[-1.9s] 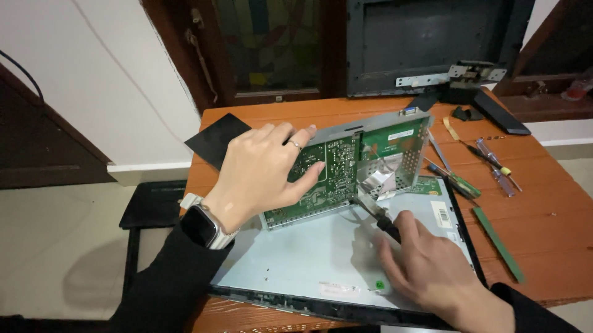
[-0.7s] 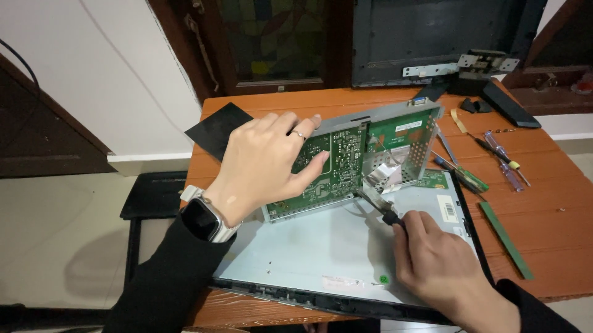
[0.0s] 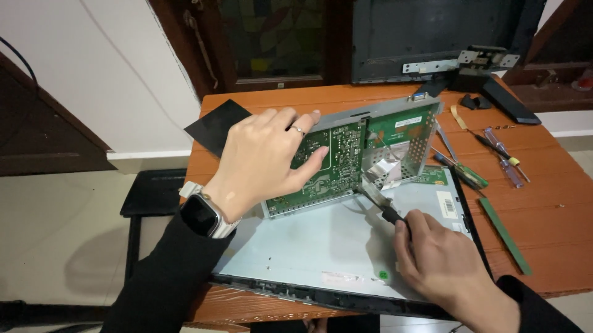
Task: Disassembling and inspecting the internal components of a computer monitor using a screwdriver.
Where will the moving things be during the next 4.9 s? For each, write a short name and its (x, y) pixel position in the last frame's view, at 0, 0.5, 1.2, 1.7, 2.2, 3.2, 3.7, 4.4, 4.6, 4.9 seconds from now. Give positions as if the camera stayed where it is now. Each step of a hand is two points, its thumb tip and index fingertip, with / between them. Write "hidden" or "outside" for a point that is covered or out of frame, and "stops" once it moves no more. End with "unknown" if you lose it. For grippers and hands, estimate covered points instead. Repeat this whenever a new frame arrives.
left hand: (325, 146)/(315, 116) (325, 147)/(314, 116) (324, 145)/(309, 117) (324, 145)/(308, 117) stops
right hand: (396, 232)/(411, 239) (389, 235)/(407, 230) (390, 228)/(408, 228) (391, 228)/(409, 226) (410, 221)/(401, 219) (395, 226)/(412, 237) (396, 230)/(413, 238) (393, 230)/(405, 235) (390, 233)/(404, 229) (386, 227)/(396, 216)

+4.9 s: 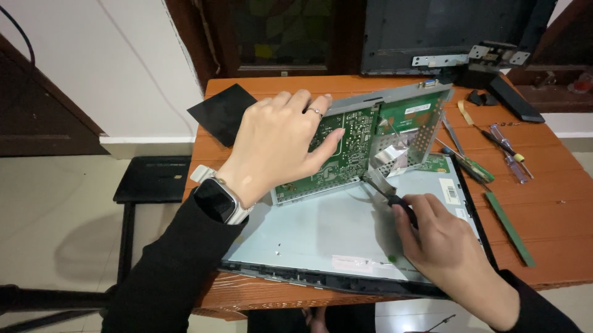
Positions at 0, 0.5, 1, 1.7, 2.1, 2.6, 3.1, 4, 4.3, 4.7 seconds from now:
metal chassis with green circuit boards: (364, 144) (364, 144) (364, 143) (364, 143) (366, 143) (365, 143) (364, 144) (355, 144) stops
black-handled screwdriver: (396, 201) (399, 203) (445, 194) (420, 216) (429, 198) (440, 173) stops
small metal screw: hidden hidden hidden hidden (363, 178) (362, 177) (364, 174) outside outside outside
left hand: (341, 129)/(322, 104) (340, 130)/(322, 103) (341, 129)/(321, 103) (341, 128)/(322, 102) (341, 130)/(324, 102) (341, 129)/(322, 103) (341, 129)/(323, 105) (331, 127)/(315, 101) (324, 126)/(305, 106) (325, 125)/(306, 105)
right hand: (395, 217)/(405, 206) (403, 219)/(413, 212) (438, 211)/(427, 197) (410, 223)/(394, 203) (373, 177)/(380, 173) (371, 176)/(374, 175) (370, 178)/(375, 172) outside outside outside

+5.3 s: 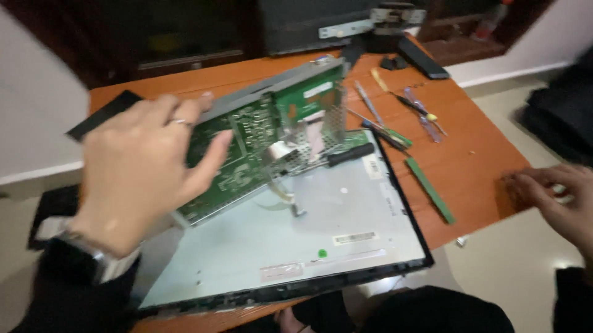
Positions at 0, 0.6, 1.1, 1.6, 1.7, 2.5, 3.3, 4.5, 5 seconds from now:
metal chassis with green circuit boards: (261, 140) (254, 147) (253, 149) (258, 145) (256, 147) (240, 148) (236, 150) stops
black-handled screwdriver: (335, 159) (335, 159) (328, 176) (404, 137) (397, 142) outside outside outside outside
left hand: (233, 131)/(207, 102) (141, 87)/(163, 120) (115, 77)/(182, 103) (110, 79)/(180, 87) (107, 80)/(180, 88) (87, 89)/(167, 101) (88, 89)/(158, 128) (75, 87)/(153, 132) (88, 90)/(164, 126)
right hand: (523, 177)/(515, 174) (376, 166)/(377, 139) (369, 170)/(370, 154) (399, 180)/(400, 159) (399, 184)/(401, 161) (231, 230)/(215, 199) (217, 227)/(210, 184) (253, 226)/(199, 237) (228, 225)/(239, 182)

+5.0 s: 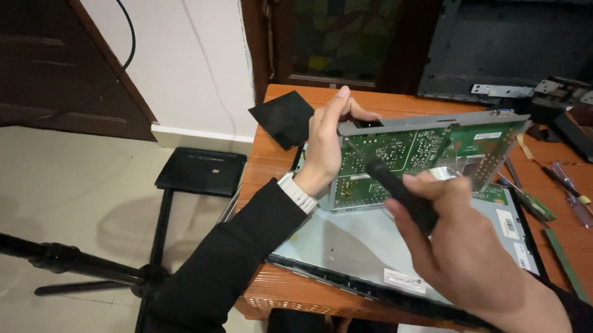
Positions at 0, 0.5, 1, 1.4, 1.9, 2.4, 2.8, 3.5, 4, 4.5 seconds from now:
black-handled screwdriver: (383, 174) (384, 181) (384, 176) (384, 180) (394, 176) (386, 176) (397, 188) (385, 180) (385, 183) (377, 180)
right hand: (395, 219)/(417, 187) (429, 225)/(401, 216) (398, 212)/(426, 226) (407, 211)/(399, 214) (412, 205)/(420, 175) (420, 213)/(405, 185) (419, 252)/(426, 216) (401, 227)/(405, 202) (387, 219)/(413, 199) (374, 215)/(400, 191)

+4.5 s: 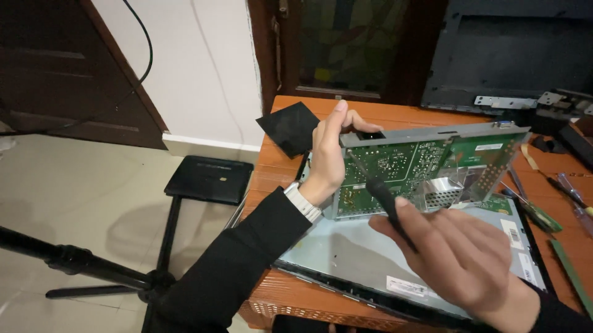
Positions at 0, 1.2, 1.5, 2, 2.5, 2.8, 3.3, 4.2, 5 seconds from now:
left hand: (341, 103)/(379, 137) (342, 103)/(363, 140) (341, 103)/(379, 137) (342, 102)/(376, 138) (343, 104)/(366, 141) (343, 103)/(375, 138) (343, 103)/(380, 137) stops
right hand: (376, 223)/(400, 200) (391, 218)/(394, 214) (365, 256)/(390, 220) (393, 224)/(406, 222) (369, 251)/(391, 218) (386, 224)/(389, 224) (399, 223)/(409, 202) (418, 230)/(399, 220) (413, 249)/(399, 233)

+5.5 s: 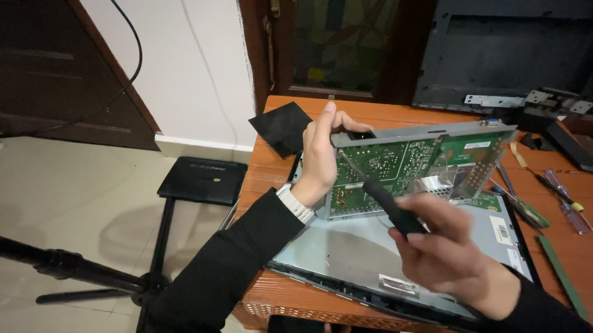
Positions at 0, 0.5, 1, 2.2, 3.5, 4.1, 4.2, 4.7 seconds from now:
black-handled screwdriver: (375, 191) (367, 191) (366, 194) (376, 191) (376, 191) (378, 193) (381, 194) (389, 196)
left hand: (329, 104)/(370, 136) (330, 104)/(358, 141) (330, 104)/(363, 139) (330, 105)/(368, 136) stops
right hand: (397, 233)/(413, 240) (378, 254)/(383, 239) (387, 249)/(383, 233) (389, 241)/(393, 227) (396, 237)/(401, 227) (395, 245)/(398, 237) (398, 241)/(400, 238) (414, 231)/(423, 219)

